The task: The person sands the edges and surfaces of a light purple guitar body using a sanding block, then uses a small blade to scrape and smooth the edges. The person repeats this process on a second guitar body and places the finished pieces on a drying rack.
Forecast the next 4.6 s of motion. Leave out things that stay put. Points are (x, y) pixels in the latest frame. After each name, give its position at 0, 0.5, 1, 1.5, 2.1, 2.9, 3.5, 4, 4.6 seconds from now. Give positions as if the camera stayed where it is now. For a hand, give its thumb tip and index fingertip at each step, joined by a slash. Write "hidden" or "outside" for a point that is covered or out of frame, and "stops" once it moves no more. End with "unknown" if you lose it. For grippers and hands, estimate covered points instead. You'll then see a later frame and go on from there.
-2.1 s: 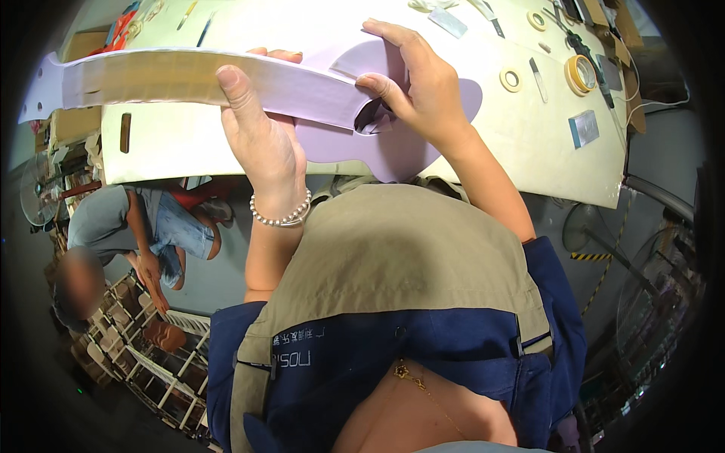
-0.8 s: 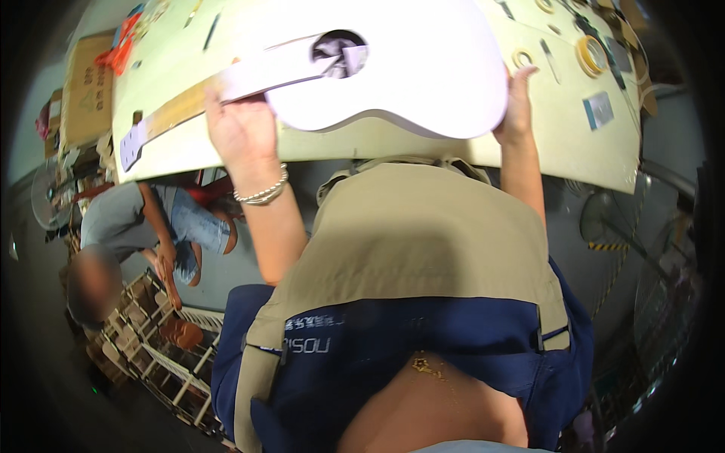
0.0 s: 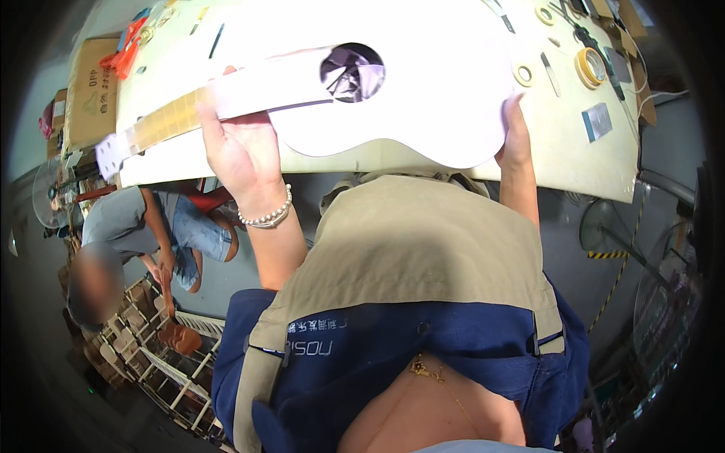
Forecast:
light purple guitar body: (368, 79) (371, 73) (377, 75) (368, 62) (364, 19) outside (340, 5) outside (329, 17)
small metal scraper blade: (551, 74) (551, 74) (551, 74) (551, 74) (555, 53) outside outside outside (395, 0)
small white filler stick: (554, 42) (554, 42) (554, 42) (554, 42) (554, 42) outside (335, 8) (344, 6) (263, 55)
left hand: (193, 107)/(214, 74) (213, 116)/(212, 49) (217, 124)/(212, 60) (222, 95)/(186, 67) (270, 9)/(150, 26) outside (386, 39)/(364, 19) (391, 40)/(368, 16) (303, 51)/(308, 40)
right hand: (511, 91)/(488, 75) (446, 120)/(451, 96) (446, 120)/(450, 99) (483, 90)/(485, 77) (552, 57)/(556, 61) (417, 7)/outside outside/(410, 16) (397, 11)/(410, 20) (421, 43)/(406, 25)

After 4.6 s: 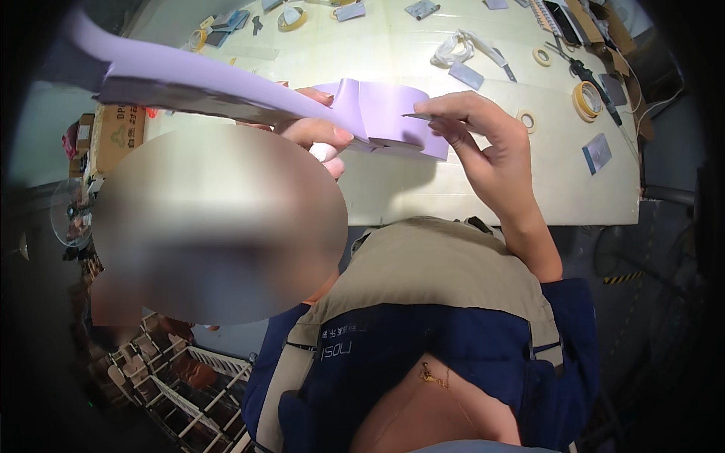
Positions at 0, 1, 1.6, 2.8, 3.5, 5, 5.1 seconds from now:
light purple guitar body: (365, 111) (360, 119) (364, 118) (369, 122) (369, 115) (348, 161) (349, 159)
small metal scraper blade: (417, 116) (383, 136) (386, 135) (392, 140) (427, 133) (563, 111) (563, 107)
small white filler stick: (323, 152) (330, 199) (326, 205) (331, 214) (336, 219) (543, 108) (543, 108)
left hand: (347, 142)/(348, 129) (361, 200)/(365, 164) (360, 222)/(360, 174) (376, 222)/(366, 173) (374, 219)/(371, 161) (240, 150)/(249, 146) (241, 144)/(245, 141)
right hand: (435, 127)/(423, 115) (417, 150)/(396, 131) (410, 149)/(402, 134) (421, 155)/(405, 136) (385, 179)/(365, 138) (557, 122)/(561, 113) (565, 119)/(568, 113)

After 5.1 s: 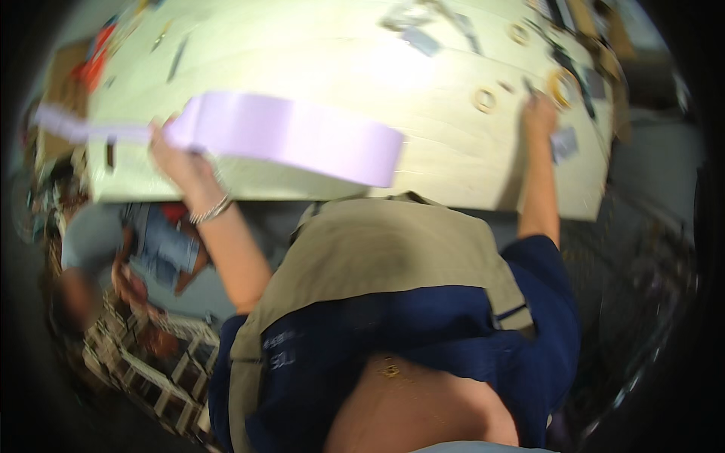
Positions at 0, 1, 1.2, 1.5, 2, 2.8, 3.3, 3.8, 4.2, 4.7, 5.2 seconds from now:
light purple guitar body: (272, 130) (312, 116) (311, 115) (308, 116) (307, 118) (306, 117) (305, 115) (316, 116) (341, 122) (345, 129) (344, 130)
small metal scraper blade: (529, 87) (351, 108) (347, 106) (338, 108) (337, 108) (335, 107) (336, 108) (359, 109) (335, 178) stops
left hand: (157, 127)/(162, 121) (235, 22)/(248, 16) (238, 19)/(252, 17) (236, 18)/(252, 23) (236, 17)/(252, 18) (237, 17)/(251, 12) (237, 14)/(255, 13) (240, 8)/(253, 5) (261, 3)/outside stops
right hand: (529, 98)/(533, 93) (353, 123)/(346, 93) (348, 120)/(343, 94) (346, 120)/(344, 104) (347, 117)/(345, 106) (347, 112)/(346, 104) (349, 115)/(349, 104) (362, 124)/(359, 111) (353, 182)/(345, 168) (352, 178)/(337, 166) (350, 179)/(339, 168)

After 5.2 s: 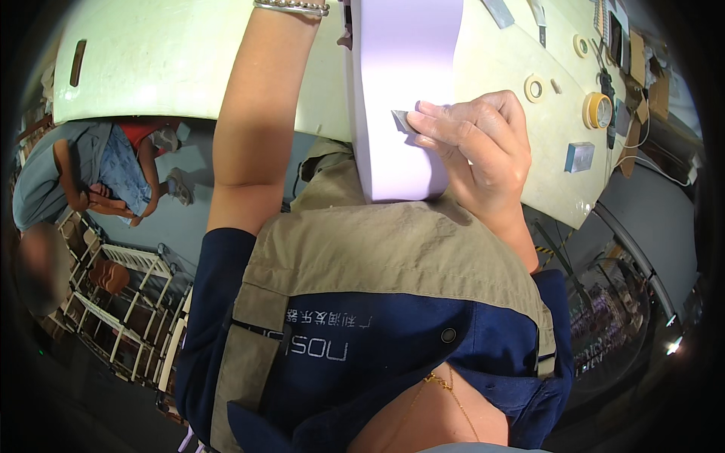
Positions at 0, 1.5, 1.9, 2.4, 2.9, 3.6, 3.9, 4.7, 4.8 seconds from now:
small metal scraper blade: (402, 121) (402, 171) (398, 167) (398, 165) (398, 168) (395, 168) (388, 172) (393, 173) (430, 174)
right hand: (419, 135)/(422, 119) (424, 177)/(423, 165) (424, 173)/(418, 163) (420, 175)/(419, 168) (418, 175)/(416, 168) (421, 175)/(418, 169) (421, 173)/(411, 170) (423, 174)/(419, 172) (457, 175)/(454, 171)

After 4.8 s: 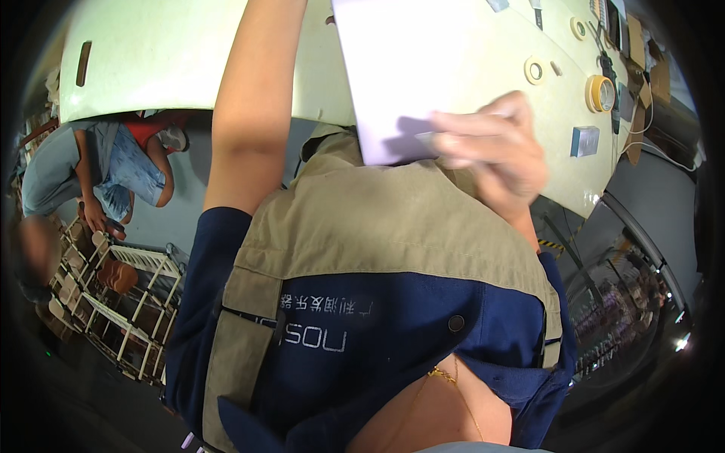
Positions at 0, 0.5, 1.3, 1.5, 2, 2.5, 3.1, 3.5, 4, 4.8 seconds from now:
light purple guitar body: (394, 59) (326, 29) (275, 70) (272, 68) (334, 85) (334, 85) (334, 85) (334, 85) (334, 85) (334, 70)
small metal scraper blade: (426, 140) (511, 100) (525, 98) (565, 90) (514, 79) (386, 178) (373, 177) (381, 178) (389, 131) (373, 122)
small white filler stick: (556, 68) (556, 68) (556, 68) (556, 68) (474, 86) (335, 188) (353, 183) (362, 185) (274, 163) (287, 114)
left hand: outside outside (190, 16)/(224, 6) (190, 14)/(220, 4) (308, 178)/(301, 141) (340, 203)/(339, 164) (365, 195)/(365, 162) (372, 195)/(378, 164) (287, 171)/(282, 136) (297, 121)/(295, 90)
right hand: (454, 141)/(451, 136) (521, 104)/(505, 94) (513, 89)/(515, 87) (547, 79)/(557, 79) (491, 96)/(487, 58) (398, 177)/(392, 174) (380, 176)/(389, 170) (386, 180)/(397, 173) (414, 131)/(408, 123) (399, 130)/(387, 117)

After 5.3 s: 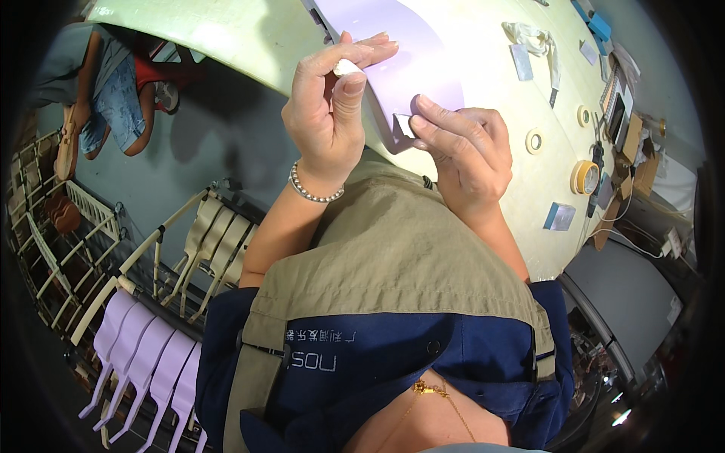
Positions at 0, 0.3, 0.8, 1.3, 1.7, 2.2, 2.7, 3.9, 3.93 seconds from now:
light purple guitar body: (402, 55) (403, 56) (403, 54) (405, 55) (406, 55) (406, 55) (410, 67) stops
small metal scraper blade: (404, 125) (403, 118) (404, 122) (409, 122) (405, 121) (406, 120) (420, 131) (417, 121) (416, 121)
small white filler stick: (344, 68) (345, 68) (347, 70) (349, 69) (351, 68) (351, 67) (340, 62) (334, 58) (334, 57)

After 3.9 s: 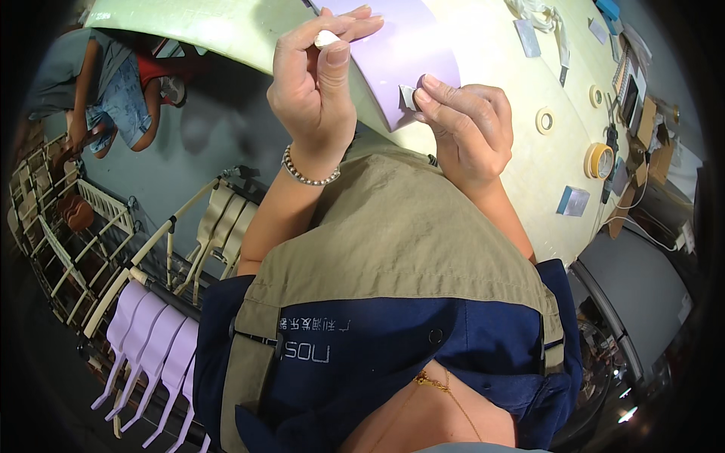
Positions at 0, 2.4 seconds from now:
light purple guitar body: (399, 45) (336, 41)
small metal scraper blade: (409, 97) (510, 125)
small white filler stick: (326, 40) (585, 152)
left hand: (336, 47)/(335, 23) outside
right hand: (420, 108)/(423, 94) (503, 115)/(499, 105)

